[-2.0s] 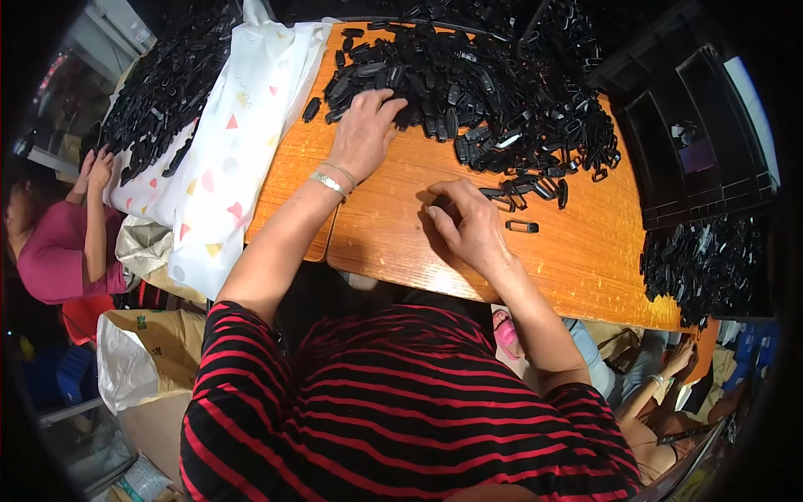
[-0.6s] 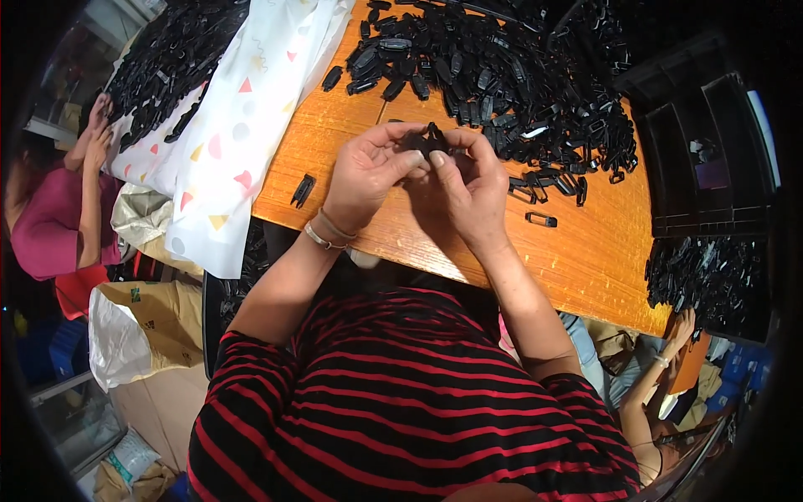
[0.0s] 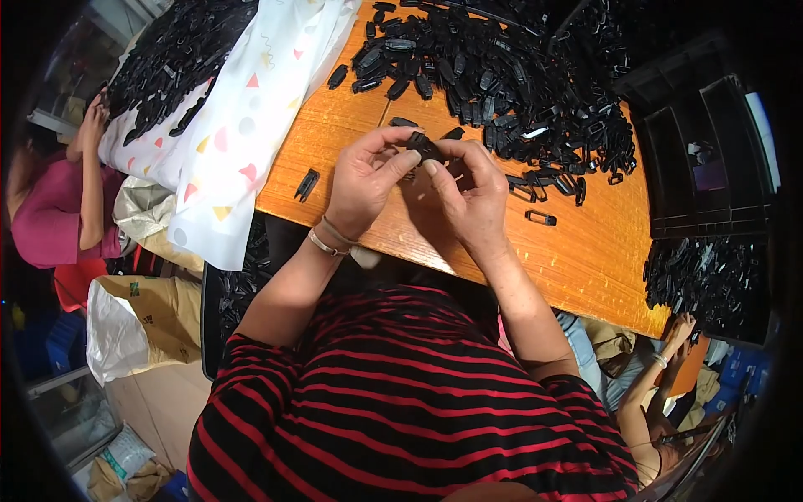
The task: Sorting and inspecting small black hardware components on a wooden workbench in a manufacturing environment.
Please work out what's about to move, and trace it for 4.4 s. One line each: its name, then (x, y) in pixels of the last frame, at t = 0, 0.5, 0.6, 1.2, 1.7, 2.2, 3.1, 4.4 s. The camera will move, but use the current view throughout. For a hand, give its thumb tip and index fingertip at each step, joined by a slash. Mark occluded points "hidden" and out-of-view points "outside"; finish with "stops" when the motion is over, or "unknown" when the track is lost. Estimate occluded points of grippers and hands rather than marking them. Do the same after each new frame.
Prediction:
black plastic clip body: (419, 144) (395, 181) (390, 196) hidden hidden hidden hidden hidden
black plastic clip body: (306, 184) (306, 184) (306, 184) (306, 184) (298, 179) (390, 150) (404, 164) (410, 183)
black plastic loop frame: (430, 152) (401, 187) (393, 202) hidden hidden hidden hidden hidden
black plastic loop frame: hidden (511, 180) (511, 180) (503, 176) (522, 182) (420, 167) (427, 170) (418, 187)
left hand: (413, 154)/(416, 130) (394, 171)/(408, 174) (388, 174)/(402, 190) (279, 221)/(277, 213) (306, 183)/(297, 162) (400, 149)/(399, 138) (409, 170)/(409, 155) (410, 191)/(416, 163)
right hand: (429, 163)/(437, 149) (393, 203)/(411, 164) (378, 212)/(392, 176) (486, 177)/(503, 174) (514, 190)/(528, 174) (412, 187)/(422, 169) (422, 182)/(431, 168) (413, 196)/(430, 165)

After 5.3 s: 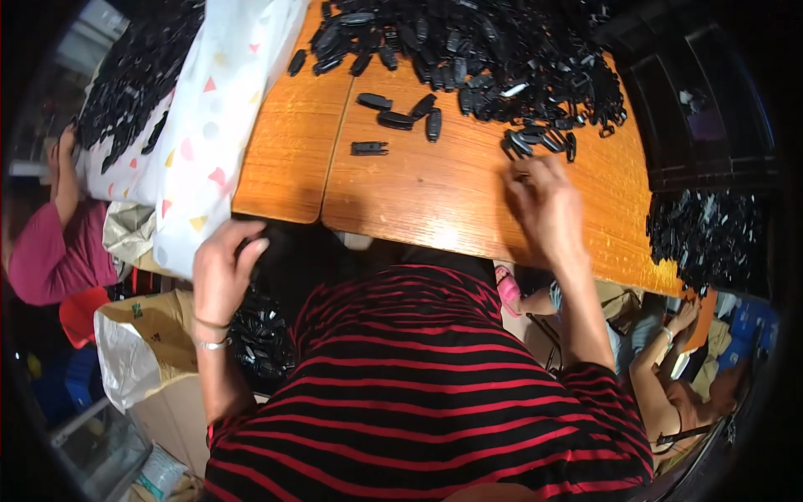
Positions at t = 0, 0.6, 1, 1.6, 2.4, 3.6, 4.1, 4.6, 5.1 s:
black plastic clip body: (369, 148) (387, 158) (376, 159) (381, 136) (380, 166) hidden hidden hidden hidden
black plastic clip body: (395, 120) (395, 120) (395, 120) (395, 120) (395, 120) (405, 120) (421, 128) (419, 134) (422, 145)
black plastic loop frame: (483, 176) (444, 172) (439, 172) (403, 140) (390, 170) hidden hidden hidden hidden
black plastic loop frame: (514, 156) (514, 156) (514, 156) (514, 156) (514, 156) (486, 150) (468, 156) (434, 137) (429, 150)
left hand: (255, 246)/(252, 236) (375, 163)/(379, 144) (375, 172)/(374, 155) (389, 148)/(392, 129) (372, 153)/(393, 157) (409, 118)/(394, 111) (422, 142)/(426, 121) (416, 145)/(424, 130) (425, 154)/(426, 131)
right hand: (503, 185)/(504, 165) (448, 174)/(443, 160) (449, 181)/(449, 162) (412, 155)/(419, 136) (379, 188)/(396, 155) (475, 157)/(477, 130) (465, 160)/(471, 144) (435, 149)/(436, 129) (426, 161)/(432, 138)

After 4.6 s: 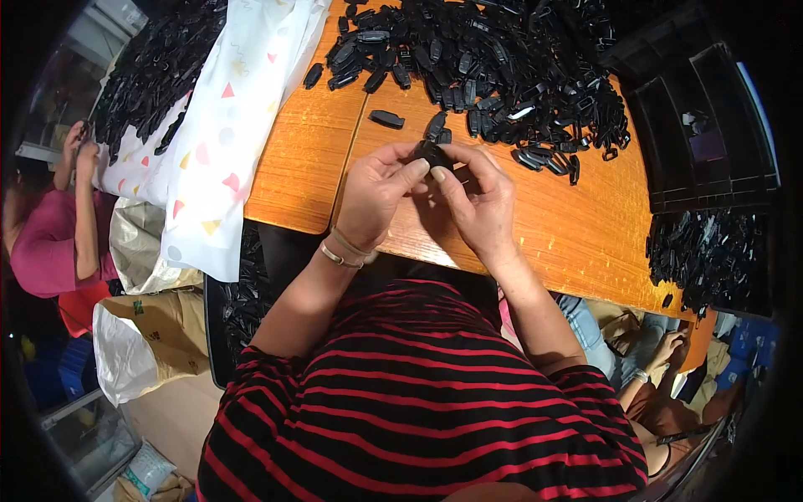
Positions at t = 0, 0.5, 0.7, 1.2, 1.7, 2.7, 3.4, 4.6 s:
black plastic clip body: (425, 153) (428, 164) (420, 173) hidden hidden hidden hidden hidden
black plastic clip body: (435, 125) (435, 125) (435, 125) (435, 125) (435, 125) (427, 131) (433, 129) (434, 177)
black plastic loop frame: (439, 157) (435, 170) (425, 173) hidden hidden hidden hidden hidden
black plastic loop frame: (526, 159) (526, 159) (526, 159) (526, 159) (522, 160) (495, 190) (478, 151) (442, 183)
left hand: (422, 164)/(430, 149) (430, 173)/(432, 150) (428, 177)/(435, 168) (361, 200)/(373, 215) (348, 188)/(354, 177) (423, 136)/(418, 121) (434, 138)/(434, 123) (428, 161)/(443, 167)
right hand: (440, 168)/(442, 149) (431, 180)/(438, 157) (419, 186)/(440, 151) (368, 239)/(372, 199) (522, 167)/(526, 154) (484, 184)/(492, 170) (468, 166)/(477, 153) (411, 190)/(432, 148)

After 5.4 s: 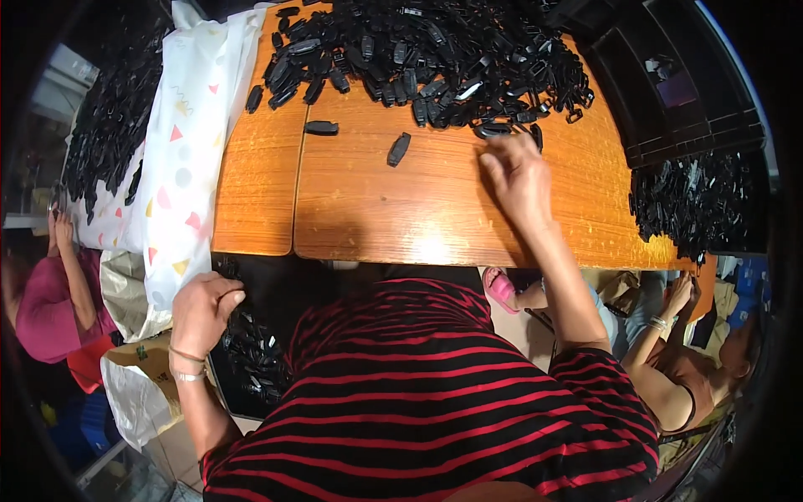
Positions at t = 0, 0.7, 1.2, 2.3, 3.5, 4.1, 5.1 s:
black plastic clip body: (399, 149) (405, 142) (403, 139) (399, 166) hidden hidden hidden
black plastic clip body: (321, 128) (321, 128) (321, 128) (321, 128) (328, 128) (338, 132) (363, 147)
black plastic loop frame: hidden (458, 148) (449, 158) (411, 169) hidden hidden hidden
black plastic loop frame: hidden hidden hidden hidden (516, 136) (427, 174) (380, 153)
left hand: (241, 286)/(236, 286) (391, 144)/(387, 136) (403, 144)/(399, 132) (397, 163)/(407, 151) (318, 137)/(318, 123) (337, 137)/(331, 122) (367, 161)/(369, 136)
right hand: (483, 156)/(488, 142) (449, 157)/(452, 142) (452, 169)/(461, 156) (397, 182)/(407, 143) (516, 139)/(518, 130) (432, 180)/(432, 162) (377, 167)/(378, 146)

